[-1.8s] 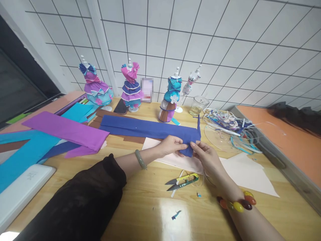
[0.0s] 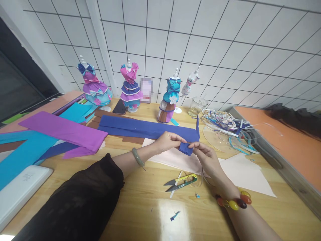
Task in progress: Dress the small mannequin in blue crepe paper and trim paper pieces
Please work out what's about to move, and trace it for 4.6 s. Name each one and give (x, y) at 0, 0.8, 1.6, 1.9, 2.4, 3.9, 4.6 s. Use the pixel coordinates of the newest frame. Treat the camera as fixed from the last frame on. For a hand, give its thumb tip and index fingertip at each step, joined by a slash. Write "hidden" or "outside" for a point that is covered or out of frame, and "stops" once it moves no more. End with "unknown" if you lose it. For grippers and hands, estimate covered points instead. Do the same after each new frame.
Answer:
left hand: (183, 144)/(187, 143) (183, 145)/(187, 143) (186, 149)/(189, 138) (186, 150)/(188, 135) (187, 152)/(190, 138) (189, 155)/(190, 141) (187, 143)/(184, 146)

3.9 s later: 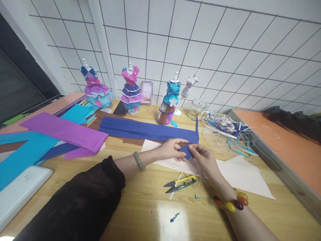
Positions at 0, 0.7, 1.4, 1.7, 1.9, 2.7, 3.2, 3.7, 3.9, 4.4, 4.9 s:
small blue crepe paper piece: (187, 151) (184, 151) (185, 150) (184, 151) (184, 151) (182, 147) (182, 148) (179, 146) (181, 144) (183, 145) (186, 149)
yellow and green thread snips: (181, 183) (181, 183) (181, 183) (181, 183) (181, 183) (180, 185) (176, 183) (187, 162) (196, 150) (201, 147) (202, 146)
left hand: (188, 157)/(189, 143) (186, 144)/(183, 148) (187, 149)/(180, 149) (187, 150)/(181, 150) (187, 151)/(183, 150) (188, 150)/(185, 148) (188, 149)/(183, 148) (187, 148)/(184, 146) (186, 146)/(183, 144) (187, 147)/(184, 146) (191, 155)/(187, 152)
right hand: (189, 146)/(187, 150) (189, 147)/(187, 153) (190, 146)/(189, 153) (189, 147)/(188, 151) (188, 147)/(188, 151) (185, 188)/(181, 181) (178, 186)/(180, 189) (188, 155)/(190, 161) (197, 144)/(193, 149) (189, 147)/(191, 144) (189, 146)/(191, 150)

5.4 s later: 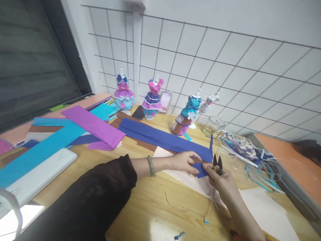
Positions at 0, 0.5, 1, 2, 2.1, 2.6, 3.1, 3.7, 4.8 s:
small blue crepe paper piece: (200, 169) (199, 170) (200, 167) (197, 163) stops
left hand: (201, 177)/(202, 164) (201, 180)/(202, 164) (201, 176)/(202, 167) (201, 166)/(199, 167) (200, 166)/(199, 167) (202, 164)/(198, 165) (203, 163)/(199, 162) (203, 166)/(199, 162) (203, 166)/(199, 165)

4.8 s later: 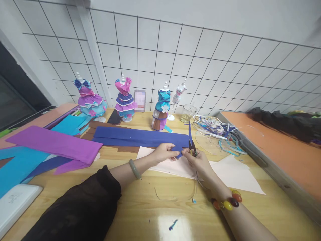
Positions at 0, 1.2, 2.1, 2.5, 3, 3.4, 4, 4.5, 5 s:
small blue crepe paper piece: (178, 152) (177, 153) (177, 151) (176, 143) (177, 142) (178, 144) stops
yellow and green thread snips: (193, 150) (190, 151) (192, 150) (189, 151) (186, 157) stops
left hand: (183, 153)/(180, 153) (182, 153)/(179, 153) (182, 153)/(179, 154) (180, 145)/(176, 146) (180, 143)/(176, 144) (182, 145)/(180, 146) stops
right hand: (183, 151)/(183, 155) (180, 152)/(183, 157) (182, 151)/(182, 154) (190, 145)/(182, 153) (185, 148)/(185, 162) (186, 149)/(185, 164) (186, 148)/(185, 166) (185, 148)/(186, 164) (185, 148)/(186, 163)

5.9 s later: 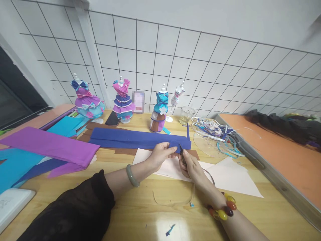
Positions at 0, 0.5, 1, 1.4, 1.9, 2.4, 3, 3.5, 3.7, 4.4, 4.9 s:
left hand: (179, 148)/(179, 148) (179, 148)/(179, 148) (180, 148)/(178, 150) (179, 148)/(177, 150) (179, 149)/(173, 151) (177, 149)/(172, 150) (176, 147)/(172, 144) (176, 147)/(173, 144) (176, 147)/(173, 145) (177, 148)/(174, 144) (176, 150)/(175, 143)

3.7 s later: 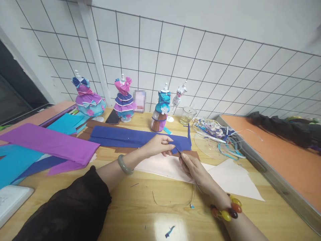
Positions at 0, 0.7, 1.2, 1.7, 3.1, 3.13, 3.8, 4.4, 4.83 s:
left hand: (177, 147)/(174, 145) (178, 149)/(175, 145) (178, 151)/(176, 144) (177, 151)/(177, 143) (179, 152)/(179, 144) stops

